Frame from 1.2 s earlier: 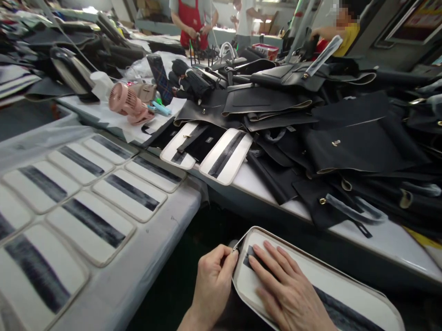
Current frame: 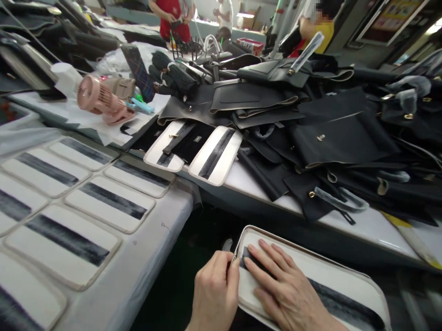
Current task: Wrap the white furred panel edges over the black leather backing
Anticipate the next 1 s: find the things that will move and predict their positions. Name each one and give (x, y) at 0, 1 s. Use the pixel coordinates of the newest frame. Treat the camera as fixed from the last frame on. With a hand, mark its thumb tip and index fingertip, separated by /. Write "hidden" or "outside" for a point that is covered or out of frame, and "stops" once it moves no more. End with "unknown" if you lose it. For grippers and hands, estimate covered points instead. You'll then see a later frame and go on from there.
white striped panel with black leather backing: (309, 289) (280, 285)
left hand: (235, 261)/(238, 268) (213, 258)/(213, 266)
right hand: (260, 286)/(245, 260) (226, 279)/(216, 252)

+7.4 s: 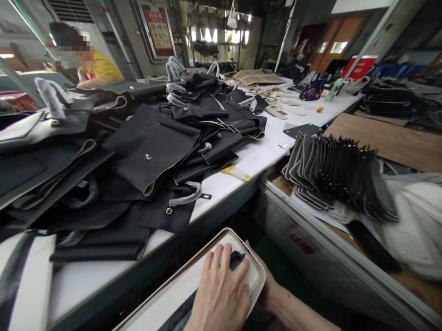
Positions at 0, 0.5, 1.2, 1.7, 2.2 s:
white striped panel with black leather backing: (195, 300) (193, 297) (195, 298) (206, 299) (216, 297)
left hand: (246, 288)/(248, 266) (241, 274)/(240, 251) (242, 272)/(244, 249) (240, 236)/(247, 237) (242, 231)/(249, 235)

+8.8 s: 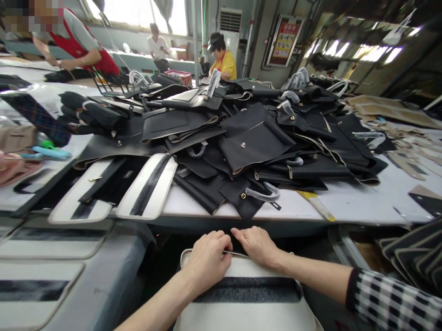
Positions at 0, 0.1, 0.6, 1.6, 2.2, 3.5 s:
white striped panel with black leather backing: (243, 291) (246, 291) (251, 287) (255, 280) (252, 278) (243, 288)
left hand: (225, 254)/(229, 256) (227, 254)/(232, 255) (220, 253)/(222, 251) (219, 252)/(218, 245) (213, 251)/(214, 247) (203, 269)/(213, 258)
right hand: (232, 229)/(238, 247) (231, 230)/(238, 248) (234, 231)/(242, 248) (228, 244)/(225, 251) (223, 242)/(212, 242) (242, 256)/(230, 245)

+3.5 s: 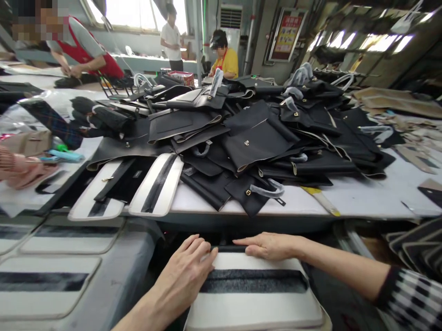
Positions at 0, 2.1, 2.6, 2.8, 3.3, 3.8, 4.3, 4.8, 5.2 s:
white striped panel with black leather backing: (250, 282) (203, 268) (200, 266) (202, 263) (207, 257) (213, 257) (215, 260) (216, 261) (222, 262)
left hand: (211, 264)/(220, 254) (248, 293)/(242, 307) (242, 289)/(239, 301) (242, 287)/(239, 297) (246, 279)/(244, 289) (244, 292)/(248, 284) (240, 284)/(236, 296) (240, 289)/(241, 296) (222, 292)/(222, 302)

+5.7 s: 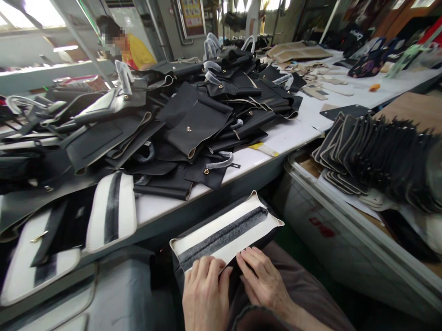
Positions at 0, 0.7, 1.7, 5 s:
white striped panel with black leather backing: (224, 236) (235, 234) (248, 225) (234, 247)
left hand: (224, 268)/(226, 272) (214, 284)/(212, 285) unknown
right hand: (248, 274)/(237, 257) (238, 285)/(226, 273) (244, 284)/(228, 277) unknown

